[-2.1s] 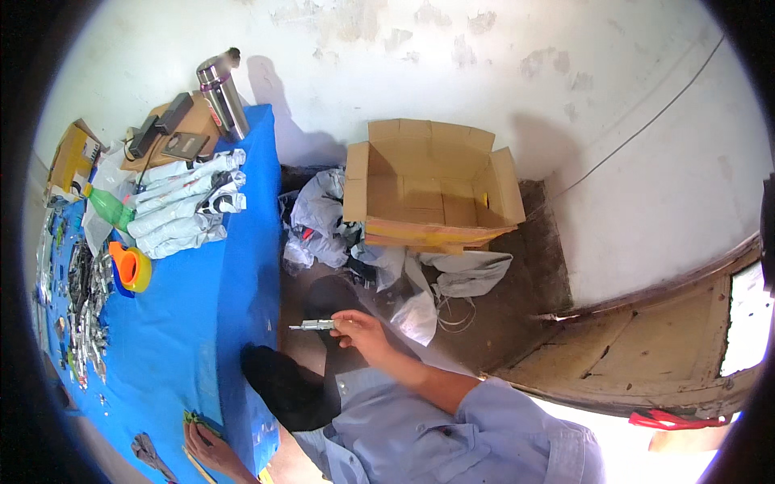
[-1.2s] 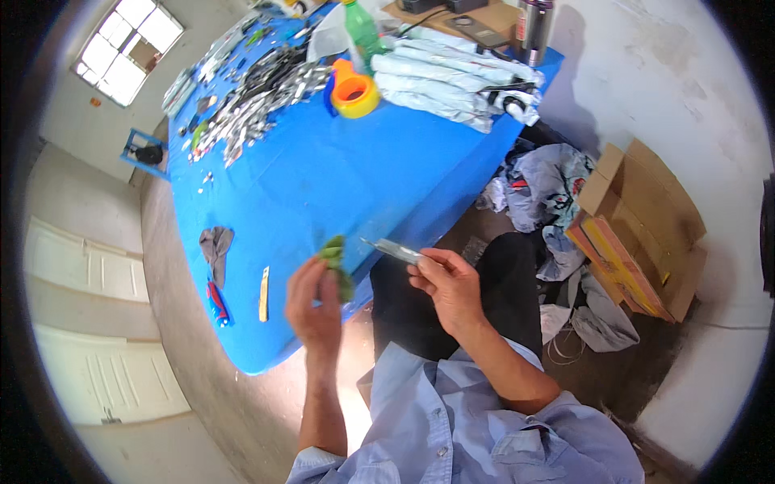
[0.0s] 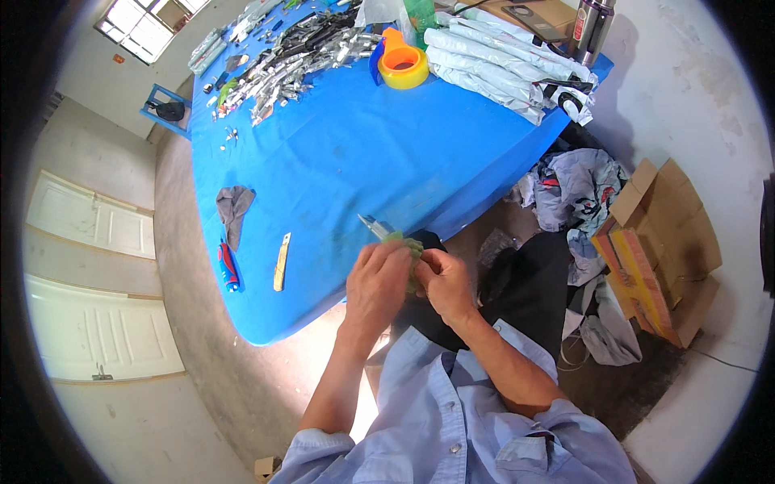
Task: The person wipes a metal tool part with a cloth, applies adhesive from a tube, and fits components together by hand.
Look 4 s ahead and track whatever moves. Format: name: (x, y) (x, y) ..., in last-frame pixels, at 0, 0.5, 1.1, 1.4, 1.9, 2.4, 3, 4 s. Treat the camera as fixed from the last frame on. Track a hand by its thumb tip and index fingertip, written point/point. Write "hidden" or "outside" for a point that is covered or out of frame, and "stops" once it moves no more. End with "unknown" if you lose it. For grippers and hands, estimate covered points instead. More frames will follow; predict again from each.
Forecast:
slim silver-gray toothbrush motor core: (385, 235) (398, 249) (389, 253) (373, 243) (384, 252) (393, 260) (377, 251) (361, 238)
green cloth: (411, 255) (363, 227) (362, 233) (393, 255) (341, 246) (392, 248) (389, 248) (259, 214)
left hand: (407, 261)/(407, 253) (355, 221)/(353, 216) (356, 230)/(354, 224) (388, 264)/(390, 257) (329, 242)/(327, 237) (384, 254)/(383, 245) (386, 270)/(391, 261) (291, 261)/(283, 261)
right hand: (413, 259)/(409, 258) (413, 265)/(410, 261) (406, 274)/(406, 266) (405, 271)/(407, 260) (408, 273)/(412, 263) (406, 273)/(405, 258) (411, 282)/(405, 271) (385, 254)/(387, 243)

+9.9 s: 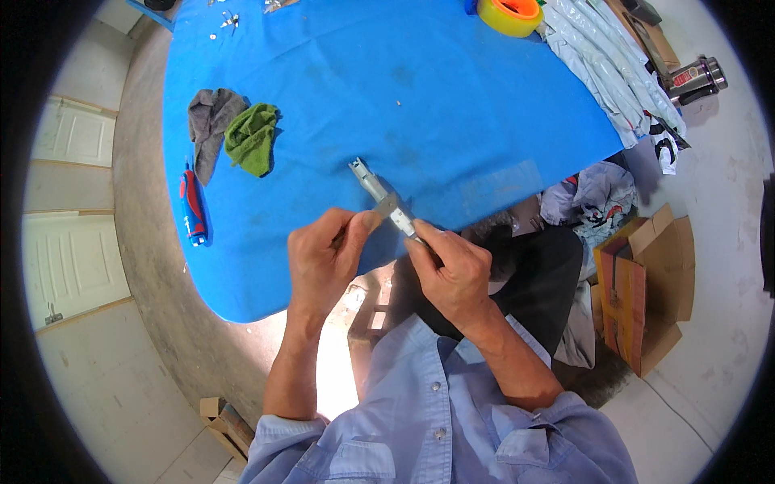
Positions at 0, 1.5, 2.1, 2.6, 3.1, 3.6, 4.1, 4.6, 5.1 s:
blade with yellow wrapped handle: (362, 224) (361, 224) (371, 237) (367, 233) (371, 229) stops
left hand: (366, 215)/(357, 225) (366, 216)/(358, 226) (381, 231)/(370, 227) (376, 228)/(370, 228) (366, 233)/(377, 220) (363, 238)/(378, 215) (365, 232)/(378, 218) (364, 238)/(378, 218) (367, 231)/(377, 218)

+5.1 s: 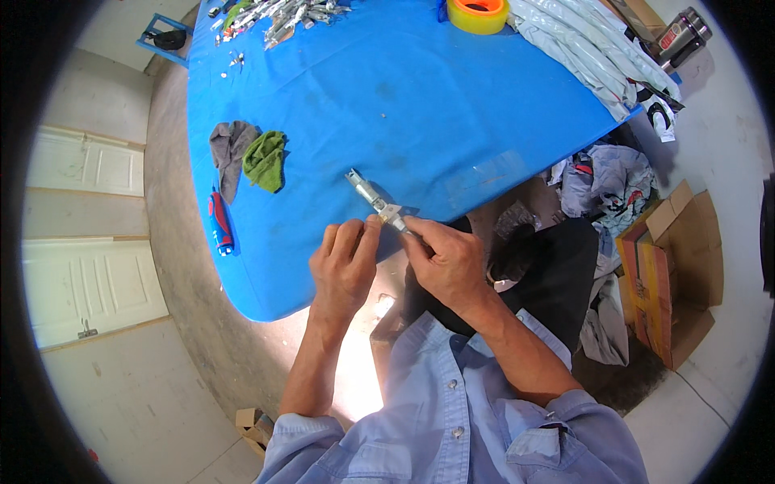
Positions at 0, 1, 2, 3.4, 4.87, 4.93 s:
slim silver-gray toothbrush motor core: (379, 206) (380, 206) (381, 206) (497, 309) (502, 331) (503, 331)
blade with yellow wrapped handle: (372, 227) (374, 228) (374, 228) (459, 314) (477, 326) (477, 326)
left hand: (369, 233)/(375, 220) (369, 237)/(378, 219) (370, 234)/(377, 222) (464, 318)/(463, 316) (486, 325)/(477, 335) (486, 325)/(477, 336)
right hand: (407, 235)/(407, 220) (406, 236)/(407, 220) (406, 235)/(407, 218) (501, 272)/(486, 277) (500, 293)/(490, 306) (500, 294)/(490, 307)

